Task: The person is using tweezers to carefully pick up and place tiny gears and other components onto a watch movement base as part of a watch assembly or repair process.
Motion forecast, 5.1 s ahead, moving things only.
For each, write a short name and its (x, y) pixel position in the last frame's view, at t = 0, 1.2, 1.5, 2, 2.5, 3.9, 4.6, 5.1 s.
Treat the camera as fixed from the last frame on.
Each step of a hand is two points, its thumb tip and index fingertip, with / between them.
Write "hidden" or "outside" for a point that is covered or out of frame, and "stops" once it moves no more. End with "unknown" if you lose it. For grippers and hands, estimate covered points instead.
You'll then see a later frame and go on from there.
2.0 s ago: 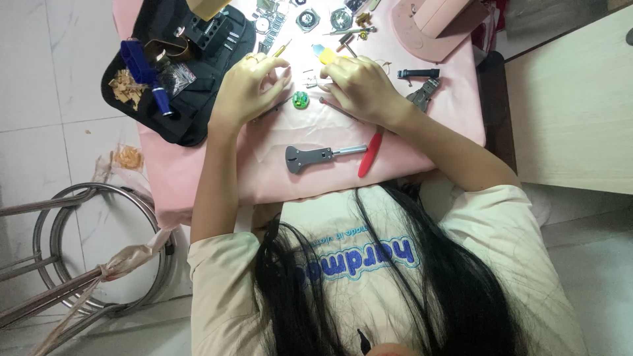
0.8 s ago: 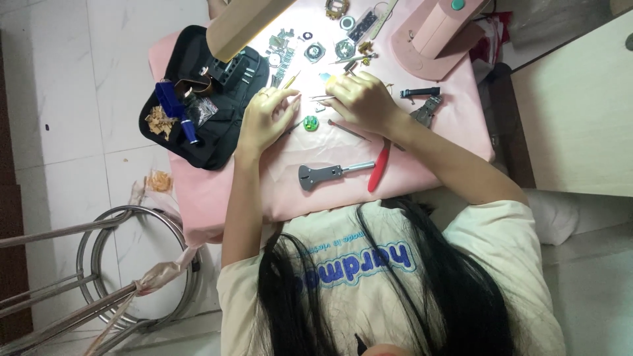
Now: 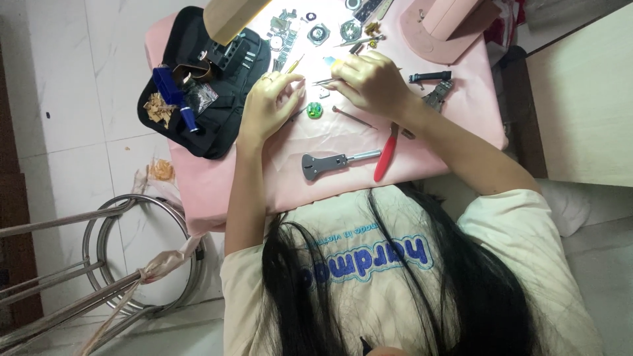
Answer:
left hand: (301, 88)/(302, 82) (297, 94)/(316, 79) stops
right hand: (327, 81)/(338, 78) (341, 79)/(349, 89) (337, 79)/(350, 85) (336, 78)/(347, 88) (336, 78)/(348, 88) stops

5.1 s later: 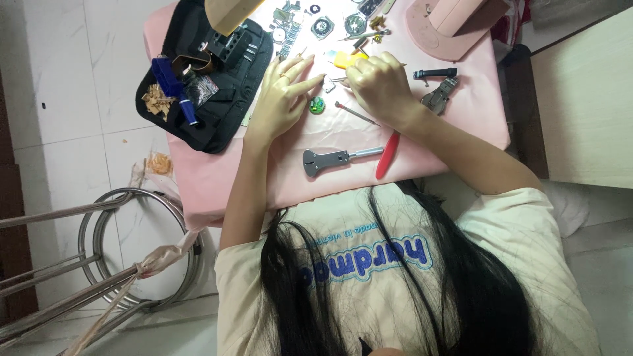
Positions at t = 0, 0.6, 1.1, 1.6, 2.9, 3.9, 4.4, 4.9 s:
metal tweezers: (345, 79) (344, 79) (342, 79) (342, 79) (337, 95) stops
right hand: (345, 80)/(357, 83) (344, 79)/(358, 84) (343, 76)/(358, 83) (344, 77)/(356, 83) (337, 90)/(350, 90) stops

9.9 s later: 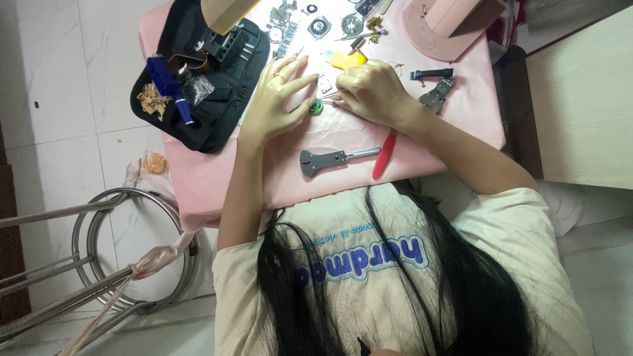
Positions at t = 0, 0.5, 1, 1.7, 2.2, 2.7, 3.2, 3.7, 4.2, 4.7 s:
metal tweezers: (335, 97) (336, 97) (336, 96) (338, 88) (347, 93) (353, 93) (353, 94) (353, 95) (354, 96) hidden
small metal precision screwdriver: (353, 114) (353, 114) (353, 114) (353, 114) (353, 114) (353, 114) (348, 112) (340, 108) (328, 91) (329, 83)
left hand: (311, 98)/(319, 78) (311, 98)/(319, 77) (310, 98)/(319, 78) (286, 91)/(283, 92) (301, 100)/(296, 101) (307, 102)/(298, 99) stops
right hand: (337, 87)/(353, 93) (332, 91)/(352, 94) (336, 89)/(352, 94) (335, 90)/(351, 87) (344, 98)/(361, 91) (349, 99)/(365, 88) (337, 115)/(342, 106) (340, 115)/(338, 105) (322, 96)/(317, 91) (322, 83)/(327, 83)

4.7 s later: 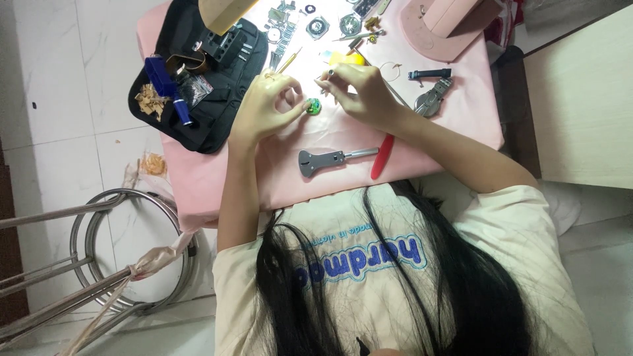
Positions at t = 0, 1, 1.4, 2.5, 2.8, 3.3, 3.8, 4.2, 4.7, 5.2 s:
right hand: (321, 84)/(326, 83) (316, 88)/(320, 89) (321, 87)/(319, 89) (326, 86)/(321, 89) (322, 92)/(320, 92) (321, 90)/(320, 92) (312, 90)/(321, 85) (320, 87)/(319, 88) (317, 91)/(321, 90) (320, 94)/(320, 95)

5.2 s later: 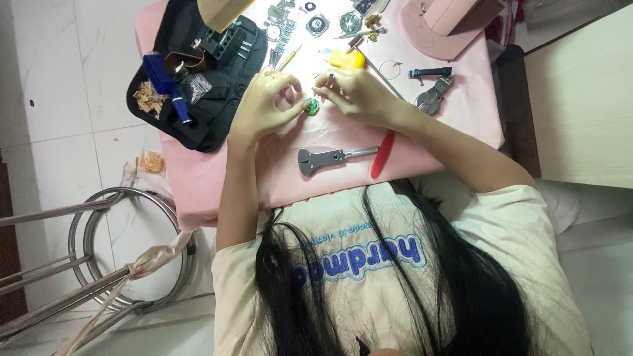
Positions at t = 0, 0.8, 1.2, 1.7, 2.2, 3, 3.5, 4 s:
metal tweezers: hidden (352, 93) (349, 99) (329, 96) (332, 97) (332, 99) (332, 98) (345, 97)
small metal precision screwdriver: (326, 86) (344, 140) stops
right hand: (320, 92)/(320, 93) (353, 101)/(360, 92) (358, 102)/(357, 98) (330, 98)/(321, 86) (330, 100)/(329, 95) (329, 97)/(344, 95) (332, 101)/(337, 95) (341, 108)/(344, 95)

